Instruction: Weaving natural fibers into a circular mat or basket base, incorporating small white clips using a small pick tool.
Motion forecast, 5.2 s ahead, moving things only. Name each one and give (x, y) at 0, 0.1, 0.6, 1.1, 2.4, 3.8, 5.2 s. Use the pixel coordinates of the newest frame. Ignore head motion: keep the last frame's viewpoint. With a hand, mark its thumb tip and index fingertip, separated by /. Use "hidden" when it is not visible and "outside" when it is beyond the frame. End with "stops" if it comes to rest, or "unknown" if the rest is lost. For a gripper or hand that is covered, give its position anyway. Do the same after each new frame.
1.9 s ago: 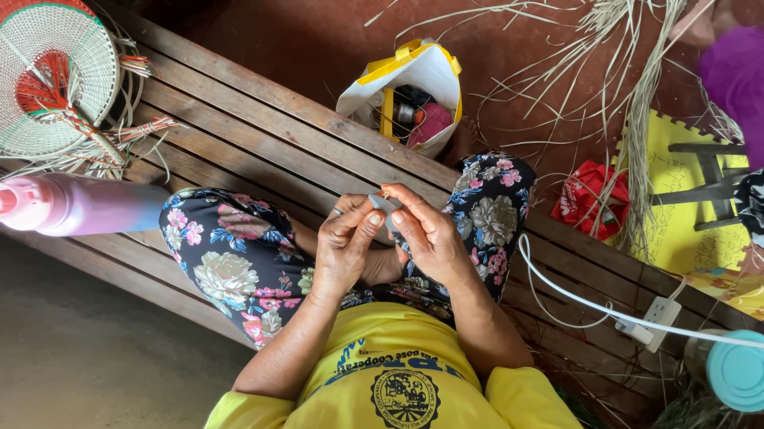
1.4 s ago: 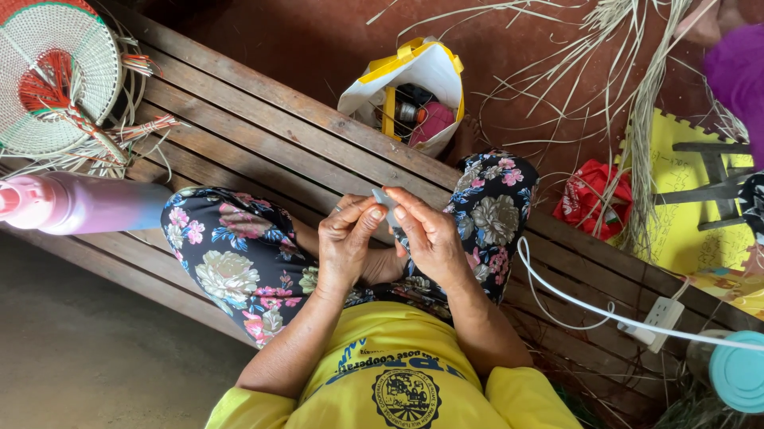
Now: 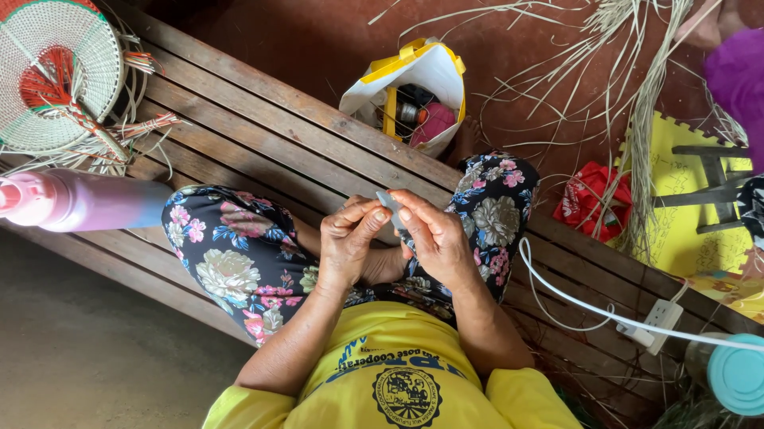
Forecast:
small knife with grey blade: (395, 216) (395, 214) (392, 214) (398, 212) (395, 227) (418, 218) (399, 230)
right hand: (405, 212)/(392, 190) (406, 212)/(393, 190) (401, 213)/(391, 184) (408, 212)/(397, 188) (404, 226)/(391, 203) (429, 217)/(414, 194) (409, 228)/(400, 189)

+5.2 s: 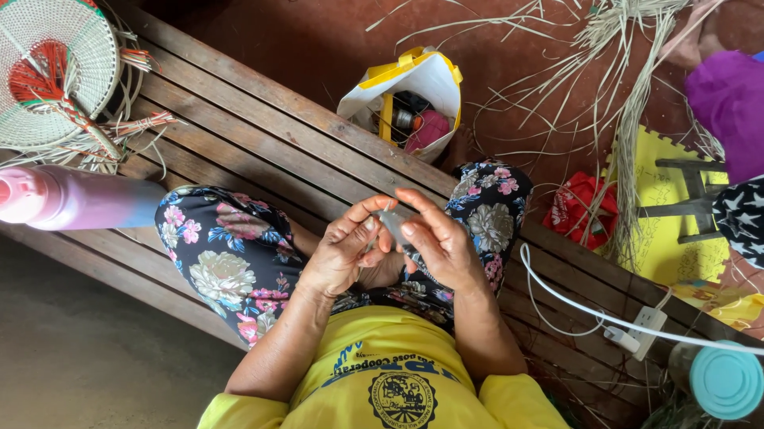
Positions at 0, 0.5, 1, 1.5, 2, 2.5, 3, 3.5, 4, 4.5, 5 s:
small knife with grey blade: (399, 232) (417, 220) (393, 235) (399, 225) (414, 246) (401, 244) (402, 242) (446, 229) (397, 240) (395, 240) (449, 219)
left hand: (377, 220)/(392, 199) (379, 226)/(392, 211) (386, 226)/(390, 204) (385, 222)/(388, 206) (397, 228)/(399, 216) (389, 230)/(390, 220) (391, 225)/(391, 217) (385, 222)/(387, 213) (388, 226)/(385, 214) (387, 226)/(385, 217) (386, 221)/(391, 204)
right hand: (409, 230)/(401, 192) (425, 213)/(418, 183) (398, 230)/(392, 190) (406, 219)/(394, 197) (424, 243)/(410, 213) (409, 241)/(394, 220) (408, 236)/(394, 218) (455, 213)/(447, 189) (406, 238)/(393, 214) (405, 235)/(393, 215) (458, 205)/(454, 178)

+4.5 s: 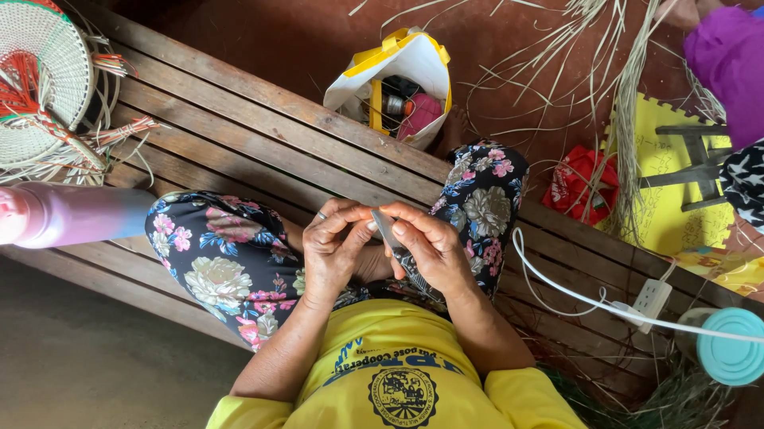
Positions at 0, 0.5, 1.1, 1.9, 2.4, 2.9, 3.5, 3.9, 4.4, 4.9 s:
small knife with grey blade: (387, 235) (441, 209) (415, 246) (396, 243) (397, 241) (435, 222) (415, 228) (410, 235) (395, 240) (398, 243)
left hand: (378, 221)/(375, 212) (376, 216)/(380, 198) (378, 221)/(379, 206) (389, 240)/(395, 218) (390, 234)/(395, 217) (385, 228)/(394, 209) (378, 223)/(378, 197) (374, 225)/(378, 206) (375, 233)/(385, 218) (389, 235)/(390, 219)
right hand: (397, 228)/(383, 209) (450, 194)/(444, 166) (420, 236)/(407, 213) (406, 239)/(392, 214) (403, 236)/(391, 215) (446, 209)/(442, 178) (423, 220)/(417, 189) (419, 227)/(407, 206) (405, 240)/(393, 207) (404, 240)/(390, 218)

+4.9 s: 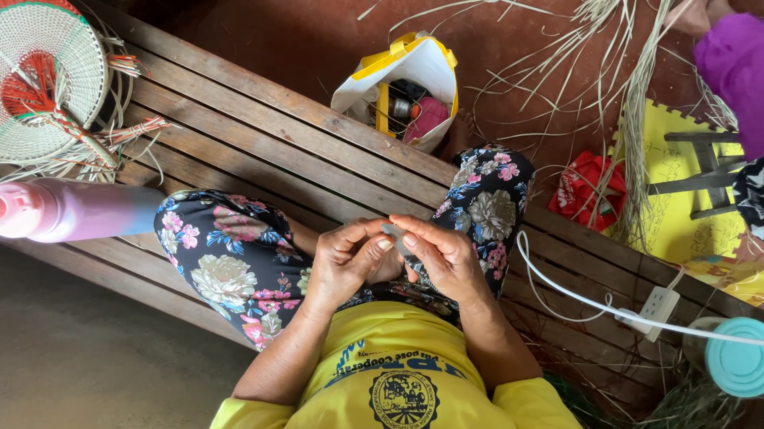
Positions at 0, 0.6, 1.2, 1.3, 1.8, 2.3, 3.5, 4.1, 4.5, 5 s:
right hand: (408, 241)/(394, 219) (421, 235)/(406, 213) (415, 240)/(401, 222) (414, 238)/(400, 221) (417, 241)/(403, 221) (412, 244)/(396, 228) (411, 241)/(403, 215) (411, 240)/(403, 223) (408, 238)/(401, 221) (415, 233)/(414, 215)

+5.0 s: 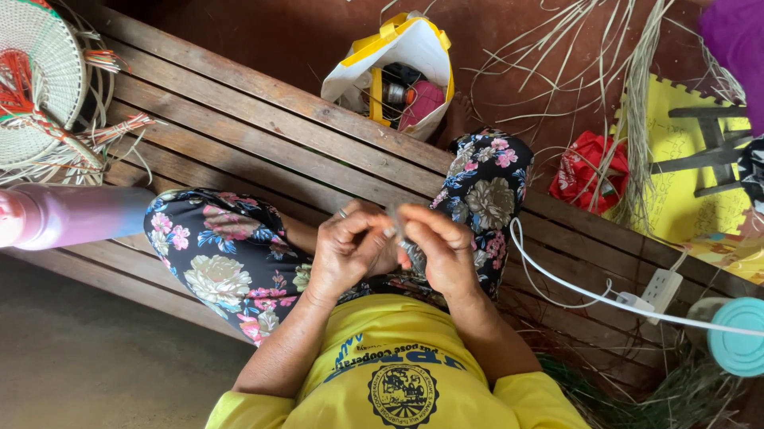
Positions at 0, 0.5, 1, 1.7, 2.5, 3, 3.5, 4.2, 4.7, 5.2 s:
small knife with grey blade: (403, 236) (418, 230) (387, 242) (389, 246) (446, 211) (535, 235) (542, 258) hidden hidden hidden
thin pale wooden pick: hidden (372, 221) hidden hidden (368, 224) (329, 219) (350, 245) (376, 251) (402, 358) (565, 247)
left hand: (390, 230)/(390, 229) (370, 228)/(376, 213) (375, 236)/(379, 224) (376, 237)/(380, 230) (368, 228)/(375, 215) (332, 218)/(335, 209) (311, 214)/(305, 205) (319, 242)/(319, 240) (400, 390)/(401, 373) (30, 125)/(4, 112)
right hand: (408, 229)/(405, 210) (423, 224)/(417, 195) (398, 241)/(388, 217) (396, 242)/(386, 223) (453, 207)/(449, 188) (542, 244)/(547, 228) (549, 268)/(554, 256) (556, 397)/(522, 350) (425, 353)/(407, 337) (608, 218)/(605, 198)

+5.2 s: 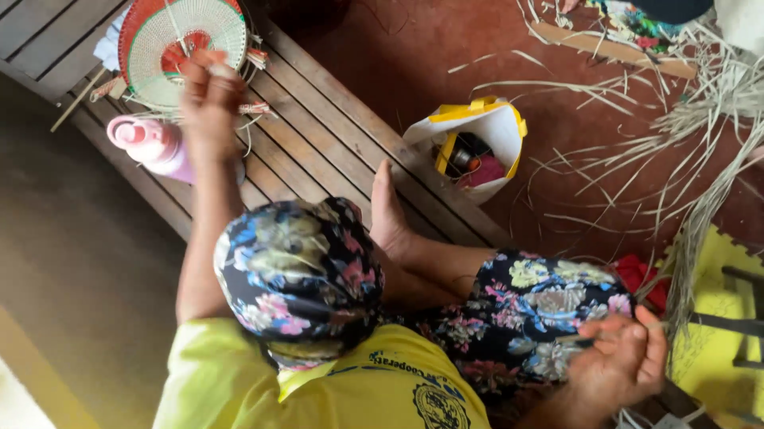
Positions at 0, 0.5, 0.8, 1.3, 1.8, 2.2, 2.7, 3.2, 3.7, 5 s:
thin pale wooden pick: (587, 337) (623, 308) (568, 241) (581, 211) (579, 221) (557, 217) (591, 225) (563, 107) hidden (526, 148)
round woven fan with red trim: (179, 45) (179, 45) (179, 45) (200, 24) outside outside (518, 51) (515, 100) (508, 80) (591, 101)
left hand: (233, 72)/(225, 59) (260, 97)/(256, 93) (247, 80)/(246, 77) (215, 111)/(233, 90) (170, 44)/(191, 39) outside (486, 8)/(512, 8) (499, 85)/(527, 91) (509, 80)/(523, 48) (506, 133)/(538, 112)
right hand: (638, 327)/(641, 309) (663, 302)/(664, 285) (613, 230)/(615, 215) (620, 184)/(620, 175) (593, 209)/(591, 201) (575, 200)/(572, 192) (625, 214)/(628, 201) (559, 138)/(590, 108) (459, 178)/(474, 163) (521, 127)/(518, 124)

